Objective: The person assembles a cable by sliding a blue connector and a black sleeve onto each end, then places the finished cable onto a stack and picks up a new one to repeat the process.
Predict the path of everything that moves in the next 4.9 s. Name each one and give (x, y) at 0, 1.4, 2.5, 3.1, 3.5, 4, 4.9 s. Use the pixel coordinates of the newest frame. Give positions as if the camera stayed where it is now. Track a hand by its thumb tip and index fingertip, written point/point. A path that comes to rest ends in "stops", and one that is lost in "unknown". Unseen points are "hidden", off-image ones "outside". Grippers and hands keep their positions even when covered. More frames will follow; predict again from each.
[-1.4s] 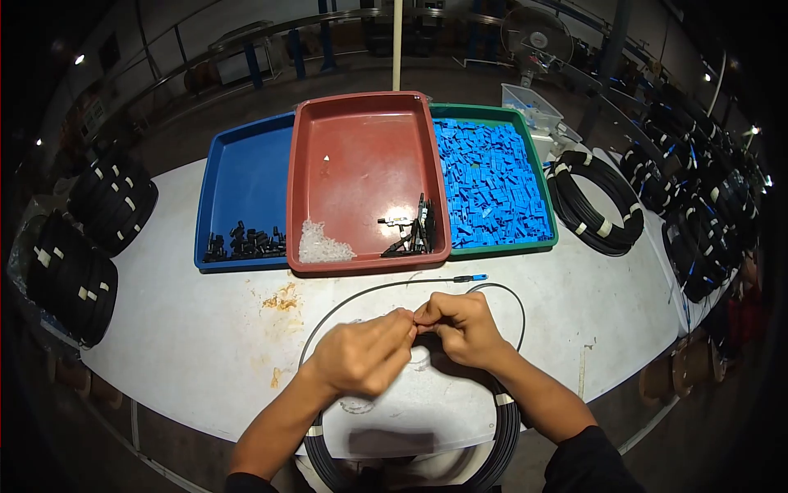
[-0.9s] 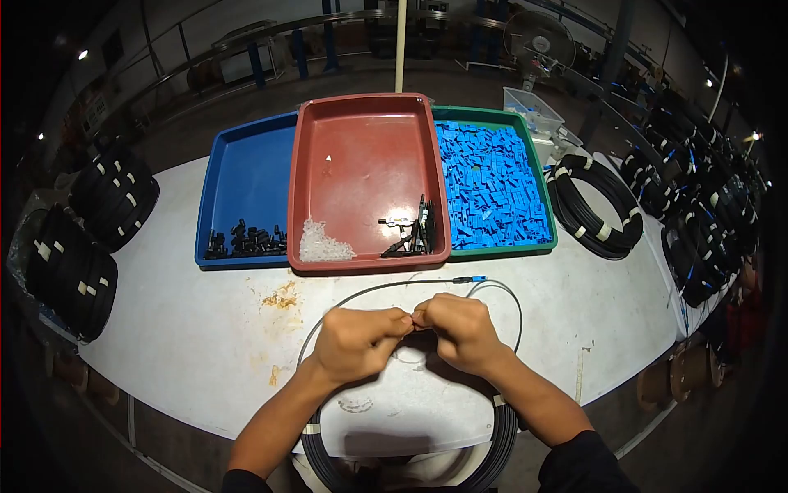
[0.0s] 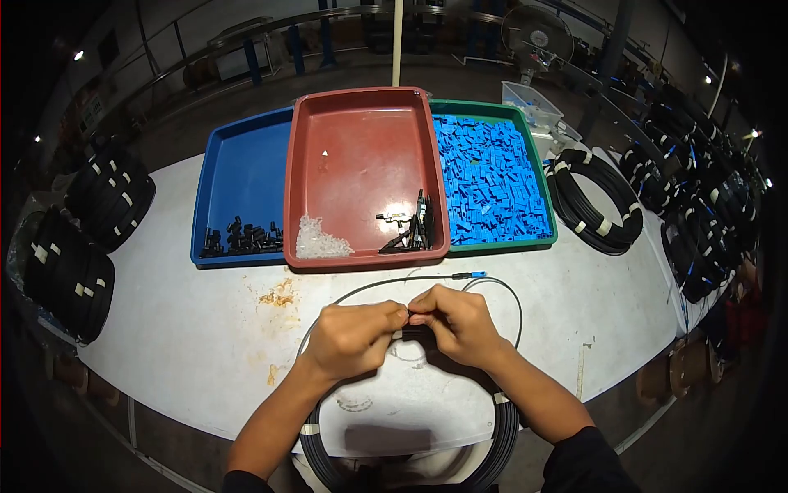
blue connector: hidden hidden hidden hidden hidden (384, 314) (282, 317)
left hand: (400, 325)/(400, 320) (400, 326)/(398, 315) (392, 328)/(393, 327) (405, 326)/(399, 327) (399, 322)/(400, 299) (407, 322)/(393, 266) (288, 297)/(288, 268)
right hand: (418, 314)/(418, 313) (420, 321)/(412, 307) (413, 321)/(408, 313) (419, 317)/(414, 306) (416, 316)/(415, 304) (419, 310)/(417, 302) (430, 300)/(430, 297)

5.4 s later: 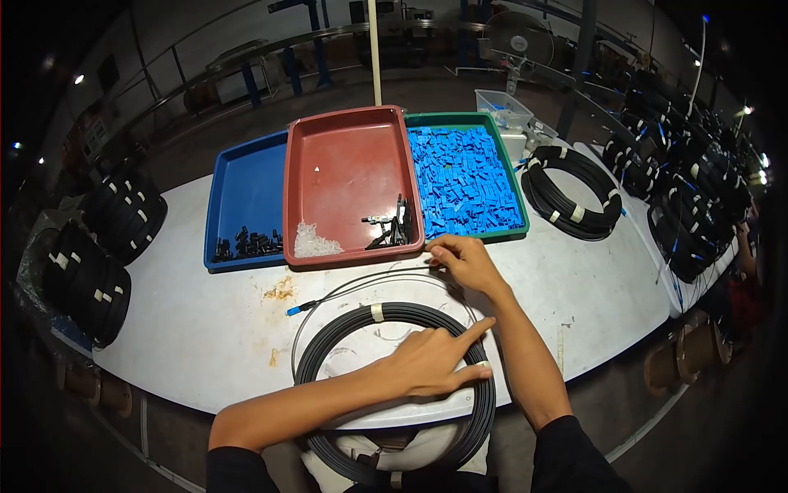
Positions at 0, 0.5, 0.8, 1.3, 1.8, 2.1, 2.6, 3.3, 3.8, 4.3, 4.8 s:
black cable coil with white tape: (395, 394) (394, 395) (396, 387) (278, 418) (270, 376) (284, 373) (354, 378) (351, 382) (353, 380) (362, 378) (361, 365)
blue connector: (293, 311) (269, 313) (262, 318) (264, 320) (267, 321) (268, 319) (422, 382) (427, 377) (427, 377) (431, 373) (429, 369)
left hand: (490, 373)/(481, 325) (499, 361)/(468, 342) (502, 350)/(470, 324) (223, 328)/(257, 299) (159, 325)/(176, 293) (192, 321)/(204, 273) (284, 359)/(278, 303) (304, 306)/(274, 249) (291, 273)/(291, 251) (340, 317)/(337, 279) (325, 295)/(324, 269)
right hand: (433, 248)/(429, 250) (446, 250)/(445, 253) (433, 286)/(431, 279) (411, 276)/(408, 267) (387, 302)/(403, 306) (433, 316)/(452, 321) (509, 308)/(515, 319) (491, 225)/(506, 212) (388, 250)/(389, 249) (381, 275)/(376, 279) (383, 268)/(379, 275)

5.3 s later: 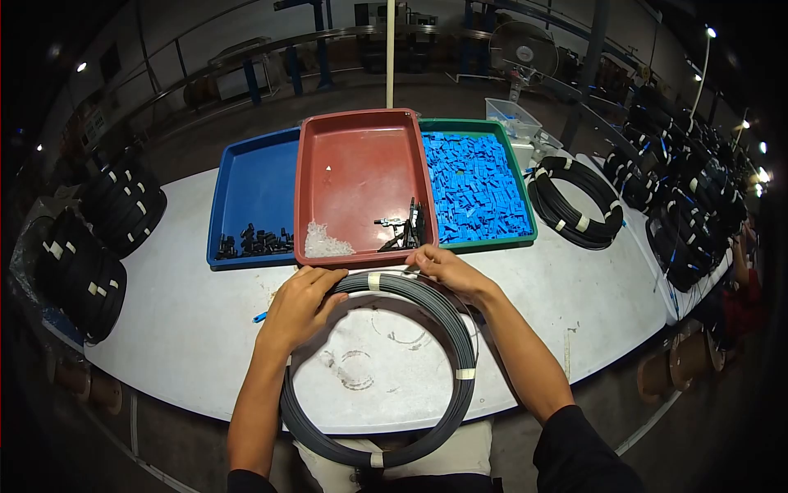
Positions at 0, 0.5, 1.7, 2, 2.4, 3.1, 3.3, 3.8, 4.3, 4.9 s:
black cable coil with white tape: (378, 369) (374, 373) (414, 342) (590, 237) (606, 169) (592, 176) (593, 175) (591, 177) stops
left hand: (344, 298)/(342, 272) (342, 306)/(340, 283) (322, 371)/(314, 321) (489, 256)/(483, 211) (550, 175)/(548, 149) (546, 174)/(541, 153) (545, 174)/(543, 151) (547, 179)/(540, 156) stops
right hand: (414, 254)/(407, 264) (443, 306)/(434, 299) (480, 365)/(494, 330) (637, 301)/(640, 256) (638, 209)/(639, 186) (620, 205)/(618, 184) (619, 202)/(617, 181) (617, 204)/(615, 183) (616, 204)/(619, 185) (615, 209)/(618, 205)

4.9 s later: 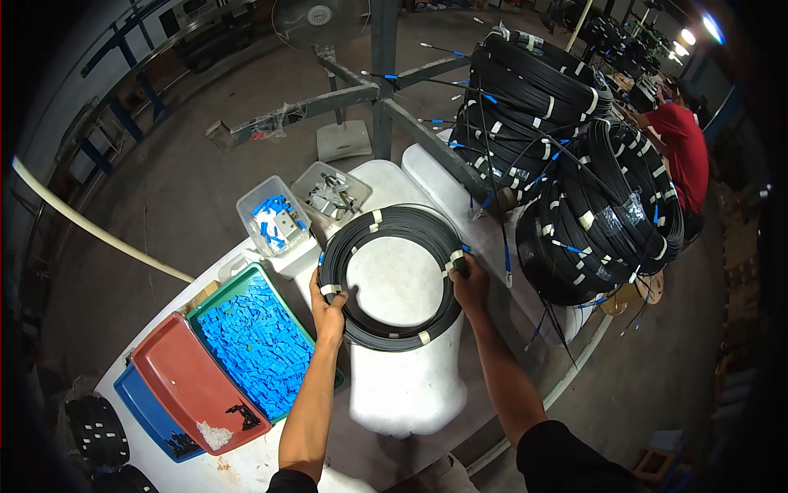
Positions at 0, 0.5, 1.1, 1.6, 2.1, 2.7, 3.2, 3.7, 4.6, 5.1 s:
black cable coil with clear tape: (91, 426) (91, 426) (91, 426) (91, 426) (85, 419) (88, 413) (147, 450) outside (297, 465) (301, 455)
left hand: (344, 297)/(319, 266) (332, 281)/(323, 265) (326, 411)/(317, 384) outside/(209, 491) (93, 461)/(98, 469) (89, 454)/(95, 469) outside outside outside outside/(212, 491)
right hand: (453, 269)/(459, 254) (451, 276)/(462, 248) (474, 323)/(475, 311) (242, 488)/(238, 486) (87, 432)/(93, 427) (80, 422)/(75, 404) (111, 448)/(97, 425) outside/(212, 481) (319, 484)/(306, 466) (261, 449)/(263, 443)

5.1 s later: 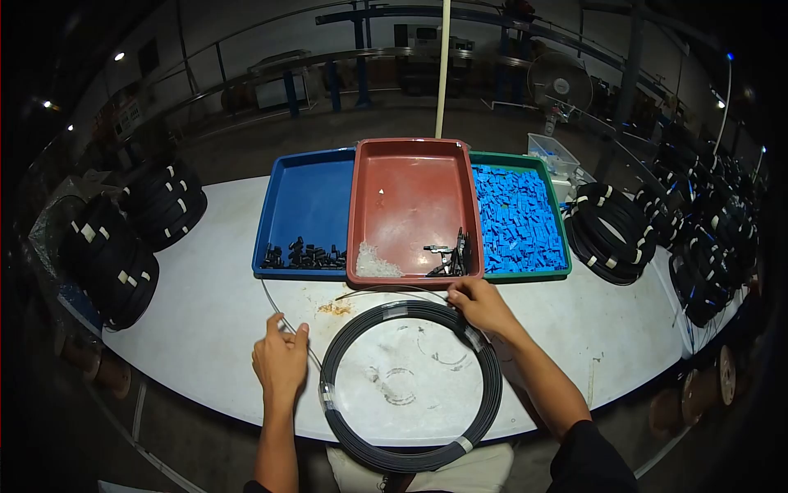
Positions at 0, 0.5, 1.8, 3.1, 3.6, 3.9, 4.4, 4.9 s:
left hand: (306, 329)/(284, 317) (260, 330)/(255, 324) (356, 311)/(366, 298) (393, 319)/(410, 305) (405, 334)/(389, 316) (339, 306)/(349, 294) (296, 239)/(303, 232) (299, 241)/(299, 235)
right hand: (451, 293)/(452, 294) (446, 292)/(449, 291) (449, 290)/(450, 285) (373, 262)/(375, 260) (378, 276)/(379, 272) (376, 277)/(379, 273) (374, 283)/(375, 280) (370, 296)/(370, 290)

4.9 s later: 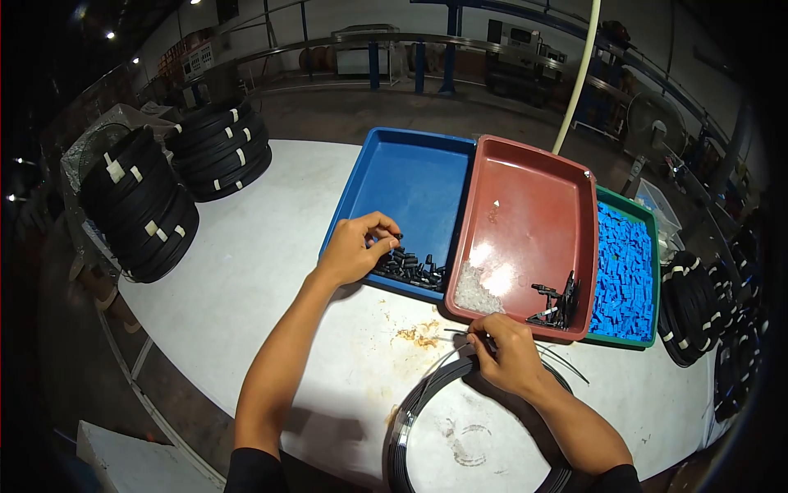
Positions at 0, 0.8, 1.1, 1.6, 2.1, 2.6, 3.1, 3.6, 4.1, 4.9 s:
black cable coil with clear tape: (480, 440) (492, 450) (499, 452) (480, 442) (475, 428) (475, 422) (478, 422) (485, 430) (495, 456) (529, 454)
small black sleeve: (398, 237) (521, 330) (526, 346) (489, 338) (455, 329) (456, 329) (455, 329) hidden hidden hidden
small black sleeve: hidden hidden hidden hidden hidden hidden hidden (424, 251) (501, 302) (559, 351)
left hand: (393, 244)/(393, 235) (520, 334)/(521, 323) (521, 348)/(521, 336) (356, 248)/(361, 242) (413, 252)/(427, 245) (404, 254)/(408, 245) (428, 266)/(432, 261) (422, 255)/(422, 253) (504, 310)/(498, 296) (555, 355)/(559, 345)
right hand: (473, 339)/(476, 332) (554, 347)/(552, 351) (553, 357)/(552, 356) (469, 326)/(471, 322) (464, 336)/(467, 333) (463, 338)/(467, 334) (464, 337)/(467, 335) (468, 336)/(471, 334) (543, 349)/(543, 348) (580, 355)/(580, 350)

